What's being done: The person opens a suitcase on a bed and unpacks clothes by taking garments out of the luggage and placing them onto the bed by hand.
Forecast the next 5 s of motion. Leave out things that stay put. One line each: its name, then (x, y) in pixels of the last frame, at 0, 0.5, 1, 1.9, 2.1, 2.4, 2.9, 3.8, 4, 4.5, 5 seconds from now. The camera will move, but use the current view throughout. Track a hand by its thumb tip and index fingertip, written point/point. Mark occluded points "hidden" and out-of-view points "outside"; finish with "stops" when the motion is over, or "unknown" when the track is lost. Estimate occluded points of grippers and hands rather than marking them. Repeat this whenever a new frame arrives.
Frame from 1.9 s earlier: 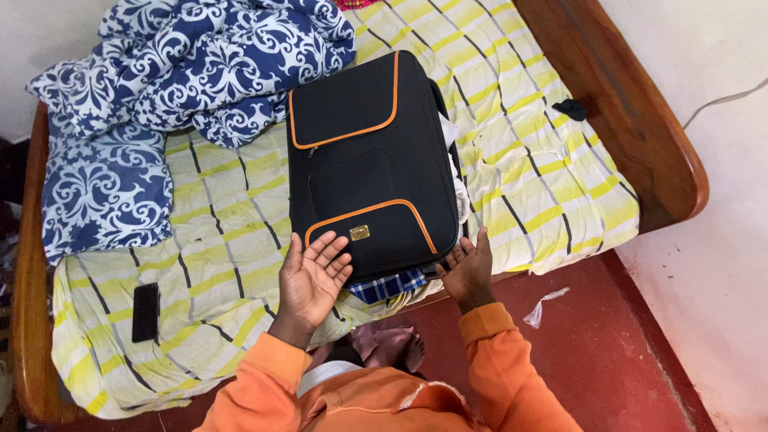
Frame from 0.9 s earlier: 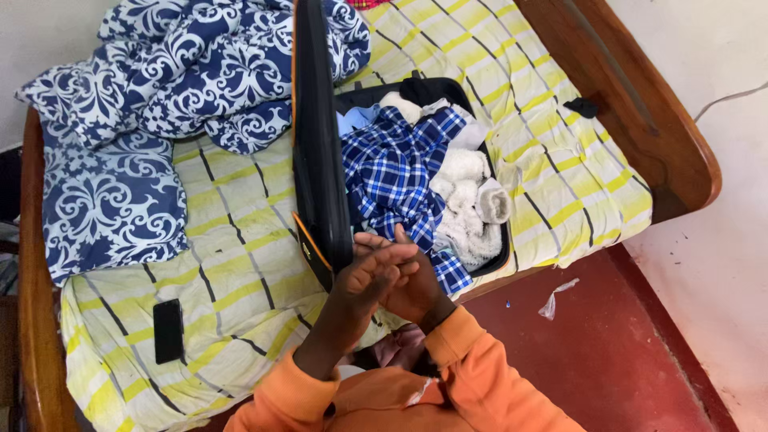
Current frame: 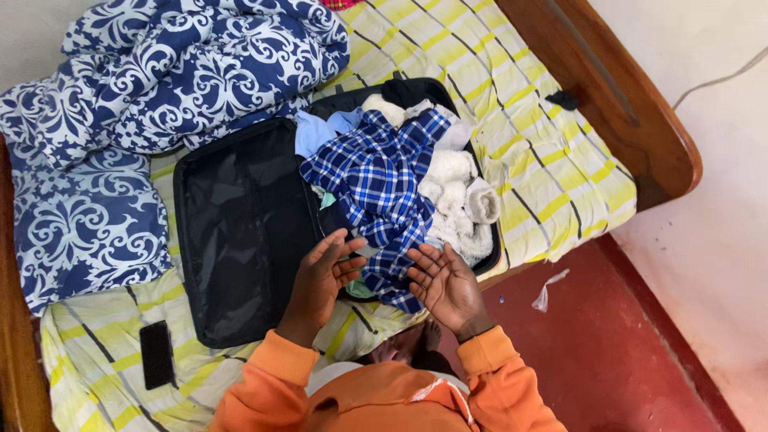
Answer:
blue plaid shirt: (378, 186) (378, 186) (378, 186) (378, 186) (374, 186) (378, 181) (378, 188) (405, 209) (421, 206) (441, 213) (503, 225)
left hand: (337, 240)/(345, 230) (370, 257)/(375, 249) (399, 264)/(397, 259) (416, 238)/(405, 220) (413, 232)/(400, 217) (394, 216)/(392, 212) (370, 211)/(371, 212) (388, 223)/(371, 199) (388, 216)/(377, 204) (491, 256)/(497, 251) (549, 279)/(527, 199)
right hand: (449, 244)/(423, 248) (454, 205)/(439, 206) (449, 215)/(438, 216) (475, 225)/(456, 226) (457, 225)/(441, 228) (439, 218)/(441, 213) (405, 219)/(399, 226) (476, 216)/(473, 194) (501, 219)/(496, 204) (490, 265)/(519, 219) (608, 223)/(589, 224)

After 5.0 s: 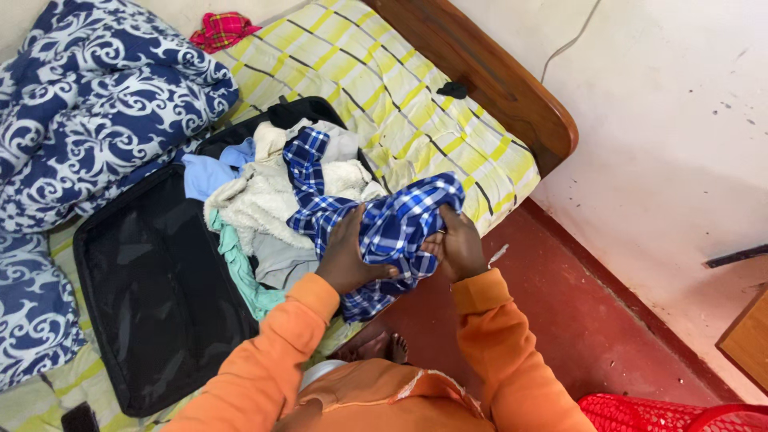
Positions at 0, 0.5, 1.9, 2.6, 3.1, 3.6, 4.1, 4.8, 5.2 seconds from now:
blue plaid shirt: (378, 228) (428, 208) (461, 184) (449, 171) stops
left hand: (396, 275)/(362, 203) (430, 230)/(428, 208) (360, 239)/(356, 232) (361, 240)/(346, 218) (350, 249)/(337, 227) (307, 261)/(298, 238) (265, 264)/(256, 239) (243, 261)/(233, 242) (210, 279)/(203, 256)
right hand: (444, 207)/(430, 212) (517, 187)/(497, 183) (495, 172)/(485, 163) (407, 223)/(388, 218) (391, 239)/(375, 237) (337, 256)/(324, 259) (304, 251)/(297, 251) (297, 261)/(291, 265) (324, 240)/(321, 233)

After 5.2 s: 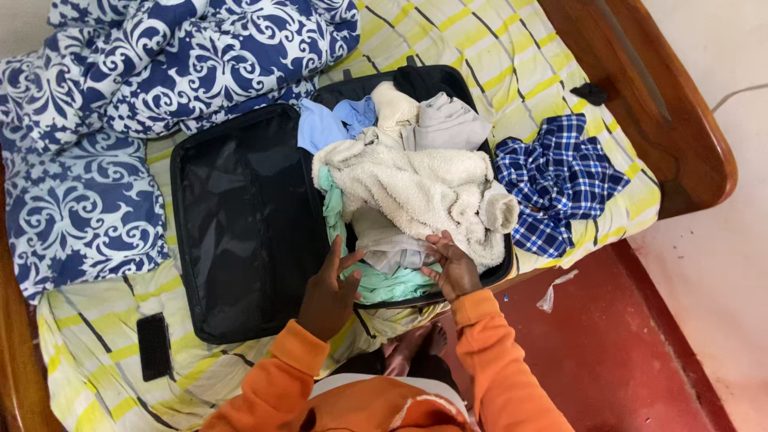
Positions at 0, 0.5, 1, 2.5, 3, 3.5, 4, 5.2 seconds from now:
cream fleece garment: (418, 188) (406, 186) (400, 196) (418, 223) (433, 225) (403, 224) (389, 240) (379, 240)
left hand: (355, 271)/(338, 236) (342, 276)/(329, 245) (380, 267)/(371, 241) (437, 286)/(423, 282) (448, 298)/(417, 260) (372, 251)/(360, 265) (335, 260)/(323, 252) (341, 264)/(328, 239)
right hand: (443, 243)/(437, 233) (416, 241)/(423, 224) (426, 260)/(429, 262) (444, 297)/(443, 269) (461, 256)/(453, 250) (388, 270)/(387, 270) (373, 287)/(374, 280) (406, 280)/(434, 275)

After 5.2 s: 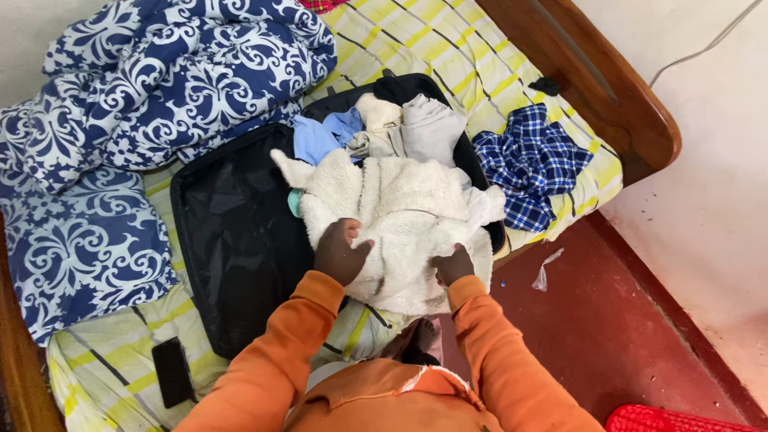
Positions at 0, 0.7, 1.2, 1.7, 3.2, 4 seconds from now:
cream fleece garment: (396, 226) (390, 223) (394, 225) (388, 221) (342, 206) (275, 232)
left hand: (372, 242)/(357, 222) (385, 248)/(369, 235) (399, 247)/(390, 232) (396, 252)/(366, 232) (281, 205)/(264, 182) (234, 242)/(213, 228)
right hand: (427, 257)/(450, 251) (427, 259)/(423, 259) (420, 229)/(412, 241) (408, 232)/(417, 230) (350, 208)/(374, 209) (263, 233)/(287, 229)

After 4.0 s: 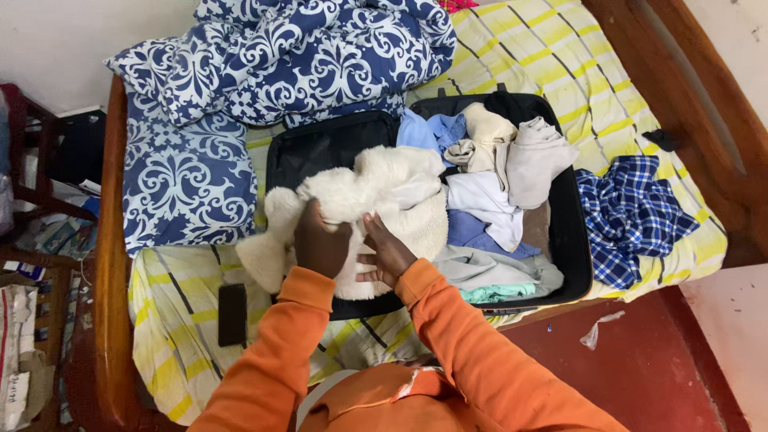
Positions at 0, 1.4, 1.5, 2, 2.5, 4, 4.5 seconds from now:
cream fleece garment: (366, 216) (300, 199) (281, 201) (276, 227) stops
mint green garment: (492, 292) (492, 292) (492, 292) (492, 292) (492, 292) (409, 216) (437, 218)
left hand: (338, 218)/(323, 199) (269, 211)/(243, 201) (262, 205)/(233, 197) (366, 205)/(354, 196) (426, 210)/(418, 202) (397, 208)/(392, 203) (438, 210)/(439, 200)
right hand: (365, 216)/(377, 216) (319, 195)/(312, 188) (315, 198)/(307, 189) (384, 232)/(384, 229) (454, 248)/(450, 249) (483, 254)/(473, 254) (440, 245)/(446, 231)

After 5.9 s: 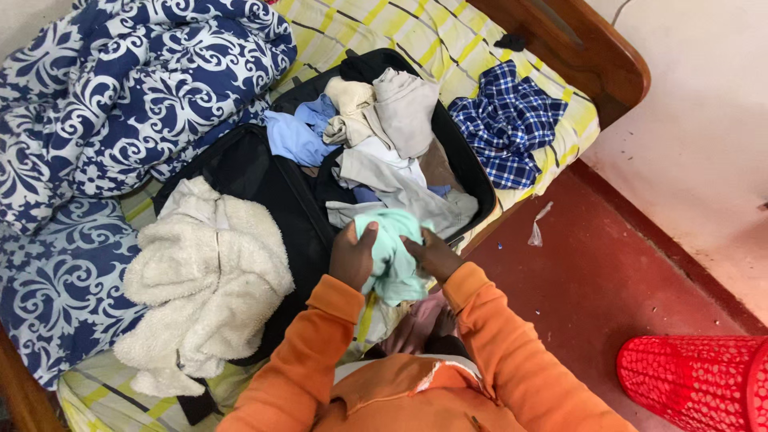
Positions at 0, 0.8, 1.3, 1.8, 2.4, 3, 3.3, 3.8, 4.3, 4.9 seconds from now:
mint green garment: (394, 252) (469, 252) (544, 269) (534, 239) (561, 251) (554, 260) (548, 239) (579, 265) (575, 271) (612, 238)
left hand: (374, 226)/(380, 223) (409, 246)/(375, 235) (467, 262)/(463, 253) (378, 246)/(376, 238) (503, 219)/(494, 206) (471, 227)/(455, 217) (429, 230)/(418, 226) (526, 251)/(498, 225) (567, 233)/(558, 237) (583, 242)/(563, 210)
right hand: (400, 240)/(400, 232) (492, 223)/(476, 219) (581, 212)/(573, 214) (643, 197)/(627, 187) (562, 221)/(570, 214) (560, 234)/(559, 228) (591, 216)/(587, 212) (571, 233)/(560, 227) (575, 251)/(562, 222) (596, 202)/(582, 210)

